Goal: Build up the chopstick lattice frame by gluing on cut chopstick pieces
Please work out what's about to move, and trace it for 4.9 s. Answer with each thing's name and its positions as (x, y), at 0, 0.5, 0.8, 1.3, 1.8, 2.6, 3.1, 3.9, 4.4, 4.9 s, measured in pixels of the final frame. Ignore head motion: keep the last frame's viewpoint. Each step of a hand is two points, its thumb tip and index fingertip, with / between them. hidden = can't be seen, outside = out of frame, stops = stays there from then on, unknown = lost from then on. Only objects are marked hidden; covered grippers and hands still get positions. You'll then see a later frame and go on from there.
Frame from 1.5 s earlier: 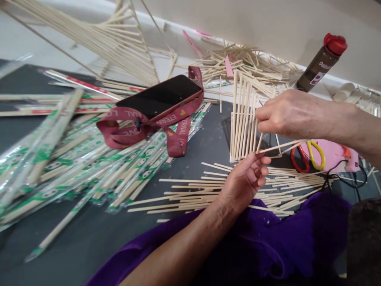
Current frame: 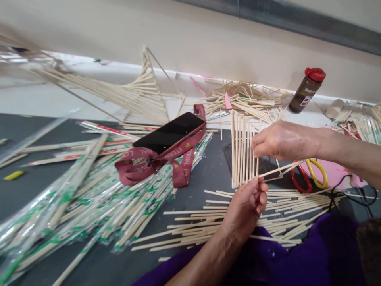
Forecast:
cut chopstick piece: (258, 161) (257, 153) stops
right hand: (263, 150)/(263, 159) (266, 128)/(268, 133) (257, 133)/(263, 139) (251, 134)/(260, 140) (251, 133)/(261, 140) (256, 138)/(264, 142) (254, 140)/(264, 143) (255, 141)/(259, 147) stops

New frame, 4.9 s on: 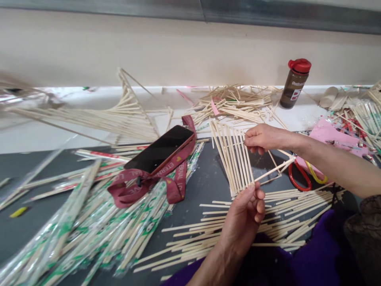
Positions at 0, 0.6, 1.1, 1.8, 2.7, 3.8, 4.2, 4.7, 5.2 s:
pink hot glue gun: (352, 148) (352, 148) (352, 148) (352, 148) (352, 148) (352, 148) (351, 152) (350, 155) (373, 156)
right hand: (246, 145)/(250, 151) (247, 145)/(251, 151) (247, 146)/(251, 150) (246, 145)/(251, 151) (244, 141)/(249, 148) (256, 134)/(258, 138) (296, 132)/(297, 137) (358, 152)/(364, 156) (366, 154)/(372, 157)

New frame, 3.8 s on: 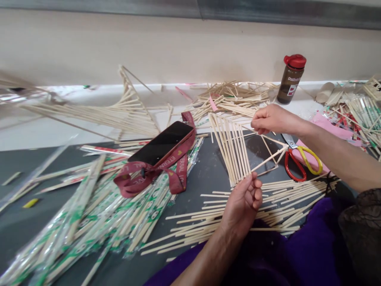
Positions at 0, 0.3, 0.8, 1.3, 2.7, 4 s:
pink hot glue gun: (350, 139) (346, 144) (344, 147) (365, 147) (275, 110) (271, 111)
right hand: (253, 127)/(255, 131) (291, 124)/(291, 129) (352, 145)/(358, 149) (359, 147)/(365, 149) (272, 121)/(273, 117) (270, 122)/(268, 118)

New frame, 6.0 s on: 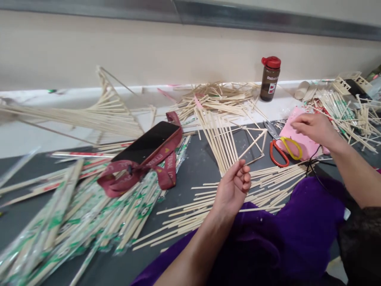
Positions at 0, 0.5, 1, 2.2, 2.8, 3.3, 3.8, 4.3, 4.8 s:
right hand: (295, 125)/(293, 129) (231, 120)/(230, 123) (226, 120)/(226, 125) (225, 120)/(227, 126) (225, 120)/(228, 126) (224, 120)/(227, 126) (225, 115)/(228, 125) (226, 119)/(229, 126) (226, 119)/(229, 126)

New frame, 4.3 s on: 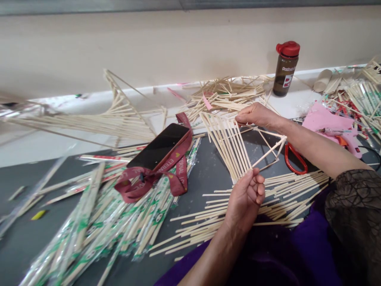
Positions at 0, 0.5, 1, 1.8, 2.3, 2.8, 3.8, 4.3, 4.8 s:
pink hot glue gun: (344, 136) (344, 136) (344, 136) (344, 136) (344, 136) (344, 136) (344, 136) (343, 139) (335, 140)
left hand: (255, 169)/(258, 172) (255, 169)/(258, 172) (254, 169)/(258, 171) (252, 169)/(258, 173) (250, 169)/(258, 172) (249, 167)/(259, 171) (276, 194)/(281, 193) (284, 206)/(287, 204) (278, 203)/(283, 206)
right hand: (237, 120)/(240, 128) (237, 120)/(240, 127) (236, 120)/(241, 128) (236, 118)/(242, 127) (236, 119)/(242, 128) (253, 97)/(249, 104) (365, 132)/(355, 130) (349, 144)/(357, 146) unknown

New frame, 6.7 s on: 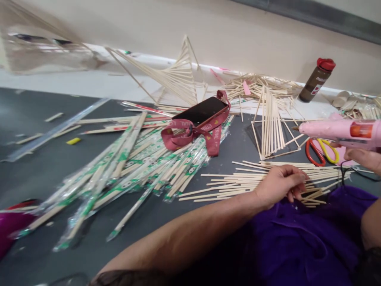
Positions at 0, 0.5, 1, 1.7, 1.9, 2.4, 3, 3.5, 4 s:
pink hot glue gun: (330, 128) (325, 139) (319, 138) (318, 137) (318, 137) (318, 137) (321, 138) (322, 138) outside
left hand: (308, 175)/(305, 180) (294, 166)/(298, 165) (296, 166)/(301, 167) (296, 167)/(301, 167) (296, 168)/(301, 167) (296, 167)/(301, 168) (298, 167)/(301, 168) stops

